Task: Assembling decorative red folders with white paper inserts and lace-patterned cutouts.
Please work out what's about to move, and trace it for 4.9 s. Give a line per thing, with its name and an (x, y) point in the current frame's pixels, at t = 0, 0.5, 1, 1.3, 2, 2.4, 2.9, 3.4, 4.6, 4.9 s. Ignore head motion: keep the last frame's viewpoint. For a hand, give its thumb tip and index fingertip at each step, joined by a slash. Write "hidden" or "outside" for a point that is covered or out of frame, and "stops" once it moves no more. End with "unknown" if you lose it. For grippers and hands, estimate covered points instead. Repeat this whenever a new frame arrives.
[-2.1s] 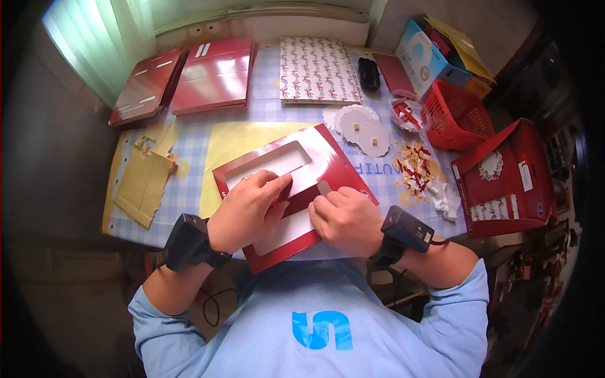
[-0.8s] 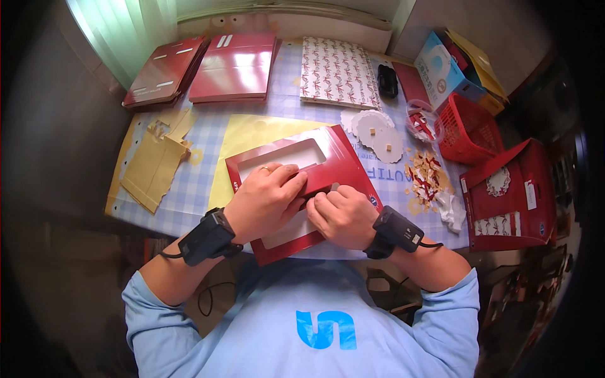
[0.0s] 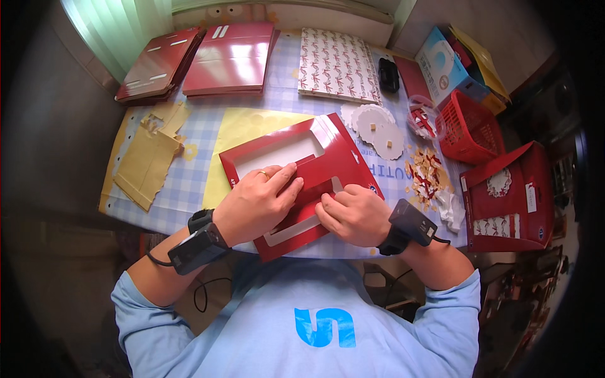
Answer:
red packaging sleeve with two windows: (300, 180) (298, 182) (297, 182) (297, 181) (299, 180) (297, 181) (297, 203) (297, 204) (298, 205) (297, 198)
left hand: (284, 199)/(297, 179) (284, 205)/(299, 180) (276, 202)/(292, 183) (271, 201)/(286, 176) (273, 196)/(284, 164) (272, 206)/(285, 168) (276, 220)/(286, 188) (280, 230)/(285, 186) (266, 234)/(270, 195) (251, 222)/(260, 197)
right hand: (334, 217)/(324, 205) (329, 203)/(330, 198) (324, 186)/(308, 164) (323, 185)/(306, 163) (315, 182)/(300, 154) (311, 187)/(301, 159) (310, 215)/(296, 178) (309, 219)/(296, 176) (296, 229)/(287, 186) (304, 210)/(281, 190)

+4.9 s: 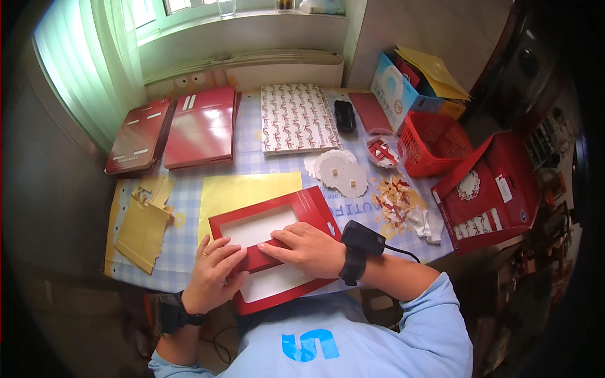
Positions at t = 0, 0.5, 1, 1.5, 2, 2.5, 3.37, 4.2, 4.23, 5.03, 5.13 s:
red packaging sleeve with two windows: (276, 249) (268, 242) (261, 238) (262, 239) (262, 244) (257, 261) stops
red folding card with white inside: (201, 127) (201, 127) (201, 127) (201, 127) (201, 127) (201, 126) (209, 85) (212, 215) (214, 216) (266, 167) (265, 172)
left hand: (241, 274)/(244, 252) (239, 268)/(239, 234) (238, 264)/(246, 235) (252, 277)/(247, 240) unknown
right hand: (285, 258)/(261, 244) (276, 264)/(259, 234) (281, 246)/(261, 228) (274, 271)/(263, 233) (274, 271)/(263, 233) (232, 152)/(236, 132) (263, 76)/(260, 80) (266, 247)/(233, 234) (266, 248)/(233, 236) (284, 217)/(284, 188) (286, 212)/(284, 188)

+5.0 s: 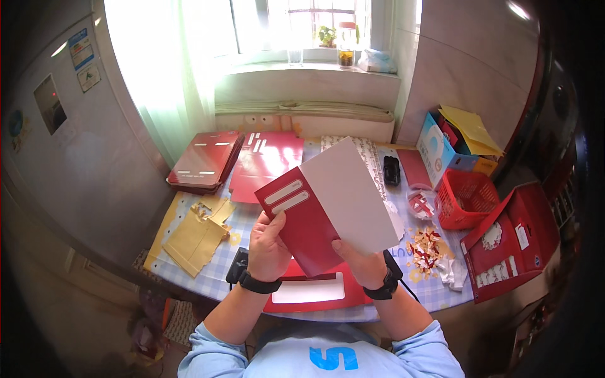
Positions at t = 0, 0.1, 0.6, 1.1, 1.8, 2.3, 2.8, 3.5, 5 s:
red folding card with white inside: (322, 207) (321, 211) (299, 239) (301, 236) (303, 239) (313, 271) (308, 251) (296, 246) (227, 197)
left hand: (276, 212)/(288, 200) (271, 210)/(290, 199) (267, 210)/(295, 201) (291, 222)/(301, 210) (278, 208)/(288, 205) (336, 249)/(312, 250) (299, 208)/(281, 199) (252, 203)/(270, 216) (224, 203)/(225, 188)
right hand: (332, 248)/(336, 226) (334, 245)/(336, 226) (339, 263)/(321, 240) (329, 250)/(328, 227) (330, 249)/(324, 250) (323, 268)/(320, 262) (332, 253)/(330, 254) (312, 266)/(308, 253) (304, 166)/(298, 164)

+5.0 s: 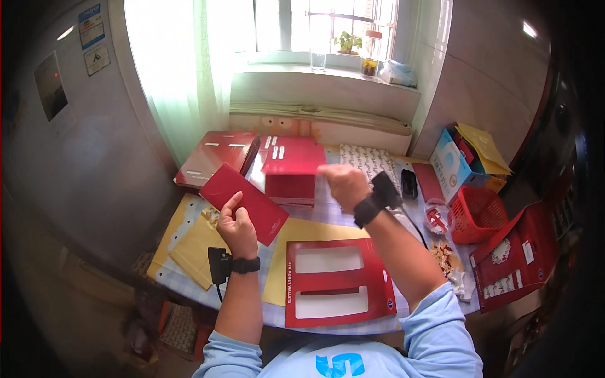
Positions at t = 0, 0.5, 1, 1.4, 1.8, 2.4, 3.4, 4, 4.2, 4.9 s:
red folding card with white inside: (244, 204) (298, 227) (320, 274) (340, 203) (344, 193) (297, 182) (325, 185) (319, 186) (313, 186) (373, 228)
red folding card with white inside: (293, 157) (347, 164) (353, 201) (308, 238) (301, 236) (348, 208) (330, 236) (331, 233) (336, 227) (376, 263)
left hand: (240, 210)/(241, 194) (291, 211)/(294, 203) (313, 221)/(318, 220) (310, 235)/(319, 226) (296, 236)/(310, 220) (311, 213)/(318, 203) (317, 220)/(329, 215) (326, 227)/(330, 226) (317, 221)/(327, 219) (368, 266)/(371, 242)
right hand: (328, 176)/(322, 173) (416, 166)/(411, 168) (411, 194)/(406, 184) (351, 261)/(349, 236) (342, 269)/(344, 234) (370, 237)/(364, 234) (346, 258)/(353, 233) (373, 237)/(368, 228) (368, 244)/(363, 235) (384, 234)/(398, 213)

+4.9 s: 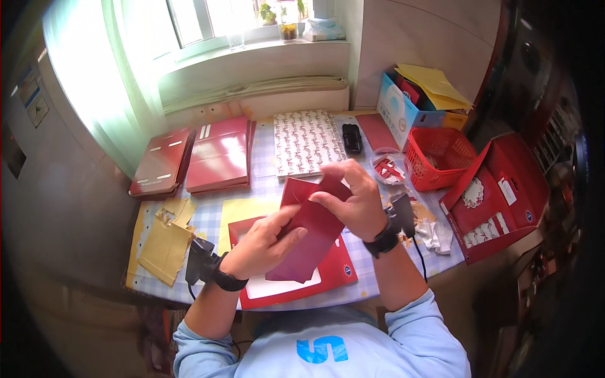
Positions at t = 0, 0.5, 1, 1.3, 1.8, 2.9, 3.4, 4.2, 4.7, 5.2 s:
red folding card with white inside: (299, 195) (251, 184) (221, 180) (227, 173) (246, 163) (234, 180) (234, 178) (233, 178) (239, 180) (291, 214)
red folding card with white inside: (311, 232) (286, 212) (258, 204) (262, 198) (279, 193) (273, 197) (275, 197) (273, 197) (276, 199) (293, 217)
left hand: (304, 236)/(306, 210) (258, 196)/(267, 186) (227, 188)/(240, 190) (236, 194)/(250, 197) (247, 202)/(263, 207) (254, 198)/(255, 190) (257, 199)/(257, 191) (257, 201)/(257, 194) (260, 199)/(260, 191) (277, 207)/(283, 198)
right hand: (312, 200)/(323, 174) (292, 200)/(288, 189) (270, 221)/(269, 214) (274, 215)/(275, 210) (291, 199)/(284, 195) (429, 170)/(439, 158) (429, 164)/(434, 160) (430, 149)/(437, 145) (374, 140)/(379, 140) (310, 187)/(307, 193)

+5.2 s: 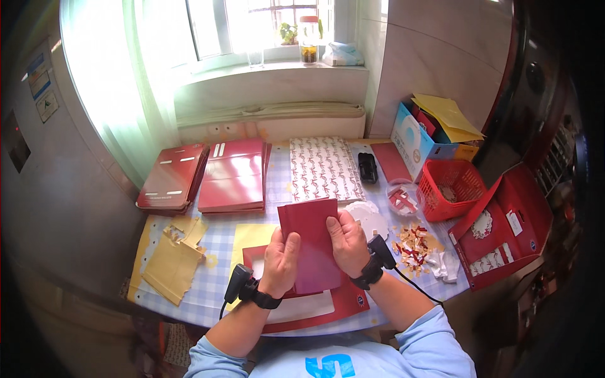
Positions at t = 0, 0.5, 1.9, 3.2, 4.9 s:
red folding card with white inside: (309, 242) (311, 248) (325, 232) (282, 227) (277, 224)
red folding card with white inside: (311, 245) (314, 251) (311, 234) (315, 227) (290, 218)
left hand: (296, 235)/(302, 225) (290, 220)/(301, 224) (331, 259)/(298, 218) (299, 251)/(269, 205) (303, 247)/(266, 204)
right hand: (330, 216)/(325, 221) (329, 220)/(331, 226) (334, 231)/(311, 226) (333, 227)/(329, 213) (387, 180)/(400, 172)

